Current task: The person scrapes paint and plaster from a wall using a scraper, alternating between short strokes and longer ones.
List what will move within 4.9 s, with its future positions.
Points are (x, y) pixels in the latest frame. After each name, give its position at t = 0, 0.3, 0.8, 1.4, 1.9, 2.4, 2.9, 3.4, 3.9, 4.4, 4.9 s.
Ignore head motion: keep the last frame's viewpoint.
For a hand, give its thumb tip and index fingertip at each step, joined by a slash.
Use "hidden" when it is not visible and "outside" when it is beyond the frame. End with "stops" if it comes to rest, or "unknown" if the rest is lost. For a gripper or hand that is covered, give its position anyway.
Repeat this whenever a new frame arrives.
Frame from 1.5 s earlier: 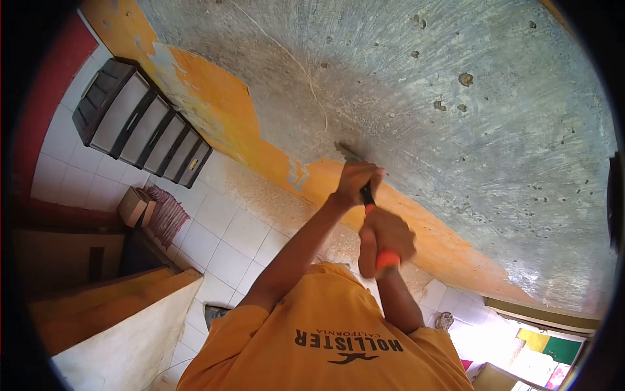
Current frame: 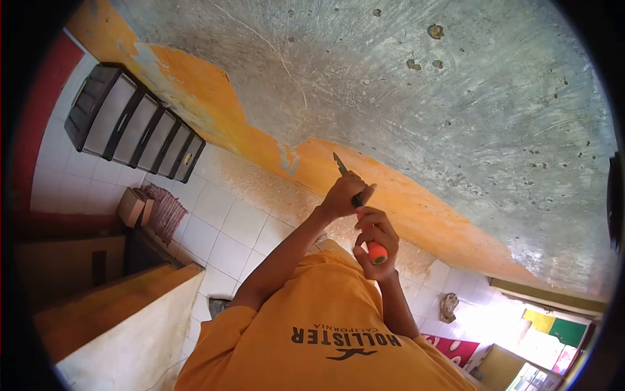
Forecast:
long scraper with orange and black handle: (358, 203) (383, 215) (380, 213) (375, 214) (376, 215) (380, 216) (383, 212) stops
left hand: (373, 188)/(358, 197) (390, 204)/(379, 204) (367, 185)/(377, 190) (366, 176)/(370, 188) (372, 179)/(374, 192) (373, 180)/(376, 195) (374, 178)/(377, 191) (376, 174)/(381, 188) (372, 169)/(378, 183) (370, 168)/(378, 183) (368, 162)/(376, 176)
right hand: (350, 246)/(359, 244) (401, 245)/(388, 238) (391, 248)/(396, 225) (384, 237)/(383, 221) (384, 241)/(383, 223) (387, 241)/(386, 224) (393, 240)/(392, 223) (399, 240)/(395, 220) stops

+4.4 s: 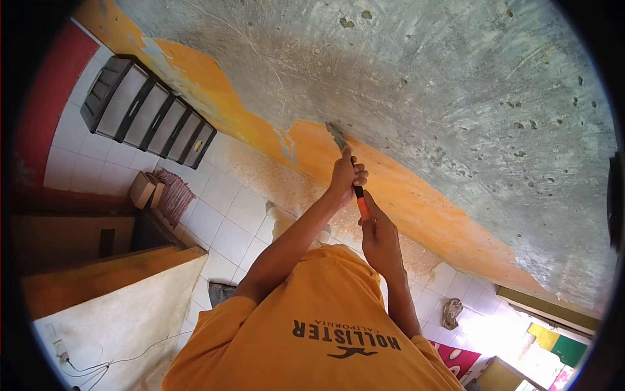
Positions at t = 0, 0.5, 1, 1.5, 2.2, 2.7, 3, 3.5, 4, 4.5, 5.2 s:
long scraper with orange and black handle: (357, 190) (357, 188) (360, 187) (363, 192) (353, 188) (373, 191) (361, 179) (327, 159) (322, 163) (323, 164) (327, 168)
left hand: (348, 146)/(355, 161) (345, 139)/(352, 154) (347, 143)/(354, 158) (354, 145)/(358, 161) (342, 143)/(348, 158) (359, 151)/(372, 170) (349, 170)/(350, 177) (353, 139)/(346, 152) (351, 141)/(343, 154) (353, 139)/(343, 153) (356, 138)/(346, 153)
right hand: (369, 224)/(369, 195) (363, 220)/(364, 192) (370, 222)/(370, 194) (372, 223)/(373, 195) (362, 221)/(362, 193) (363, 248)/(379, 217) (388, 193)/(381, 212) (311, 173)/(316, 191) (293, 177)/(300, 197) (288, 184)/(302, 200) (293, 189)/(303, 207)

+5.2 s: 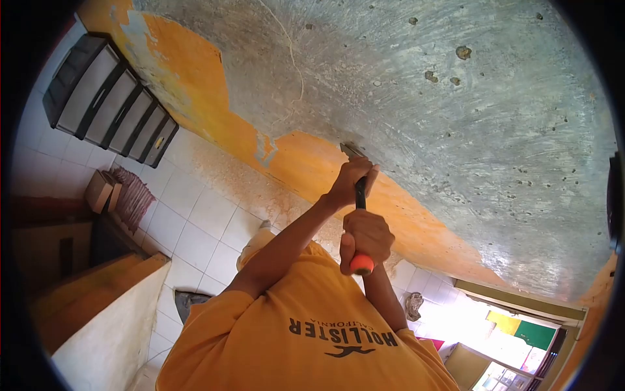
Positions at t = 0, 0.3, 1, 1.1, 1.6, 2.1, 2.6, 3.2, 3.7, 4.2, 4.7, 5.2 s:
long scraper with orange and black handle: (360, 198) (360, 198) (358, 203) (356, 201) (357, 203) (355, 199) (353, 194) (352, 189) (346, 191) (353, 196) (349, 193) (344, 190)
left hand: (377, 166)/(364, 178) (376, 168)/(364, 180) (373, 169)/(361, 181) (372, 169)/(359, 181) (374, 168)/(362, 180) (371, 170)/(359, 181) (369, 169)/(358, 179) (364, 163)/(356, 173) (360, 162)/(351, 173) (367, 165)/(357, 175) (366, 163)/(353, 173) (360, 166)/(348, 176)
right hand: (348, 228)/(353, 243) (348, 227)/(355, 241) (348, 233)/(354, 248) (347, 232)/(350, 246) (344, 235)/(348, 248) (348, 225)/(352, 241) (348, 215)/(350, 229) (347, 212)/(349, 225) (344, 215)/(344, 228) (340, 225)/(342, 237) (340, 221)/(343, 234) (340, 221)/(341, 232)

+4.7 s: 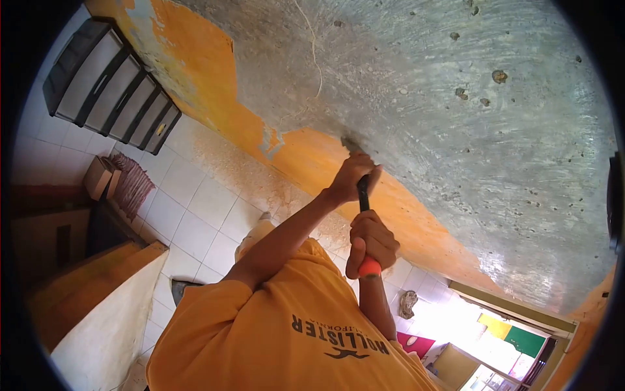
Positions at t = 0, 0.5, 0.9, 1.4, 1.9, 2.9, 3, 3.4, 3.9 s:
right hand: (356, 231)/(357, 244) (355, 230)/(354, 241) (353, 230)/(351, 238) (355, 214)/(354, 225) (351, 223)/(353, 236) (357, 218)/(354, 230) (355, 230)/(355, 236) (361, 219)/(358, 232) (360, 227)/(358, 239)

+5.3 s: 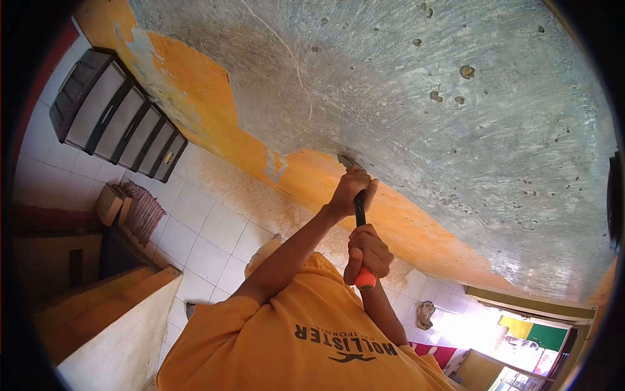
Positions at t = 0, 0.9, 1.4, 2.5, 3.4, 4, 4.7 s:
long scraper with orange and black handle: (360, 214) (354, 208) (360, 210) (351, 205) (354, 209) (354, 206) (343, 203)
left hand: (372, 181)/(360, 193) (368, 178)/(358, 190) (374, 178)/(363, 190) (366, 177)/(355, 189) (368, 178)/(358, 189) (368, 181)/(357, 191) (357, 175)/(349, 187)
right hand: (352, 241)/(352, 252) (348, 234)/(349, 246) (352, 234)/(353, 247) (344, 228)/(348, 244) (343, 235)/(347, 248) (344, 228)/(346, 241) (336, 225)/(341, 239)

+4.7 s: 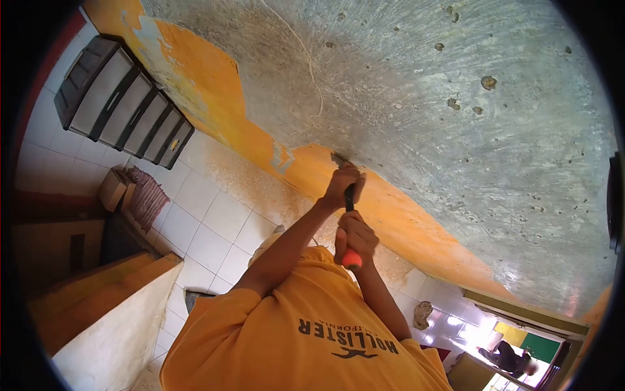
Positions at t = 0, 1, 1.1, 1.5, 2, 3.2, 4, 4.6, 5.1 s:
long scraper with orange and black handle: (350, 203) (343, 206) (352, 205) (352, 204) (349, 204) (343, 196) (344, 204) (340, 218) (361, 222)
left hand: (365, 174)/(356, 186) (362, 176)/(352, 187) (369, 175)/(358, 186) (367, 174)/(355, 185) (367, 178)/(356, 189) (358, 176)/(347, 186) (351, 186)/(338, 190) (329, 207)/(334, 191) (351, 190)/(361, 194)
right hand: (342, 227)/(345, 241) (335, 228)/(337, 241) (340, 230)/(342, 242) (341, 226)/(343, 240) (337, 226)/(341, 239) (338, 210)/(338, 221) (343, 234)/(348, 229) (350, 250)/(351, 227) (366, 250)/(368, 229)

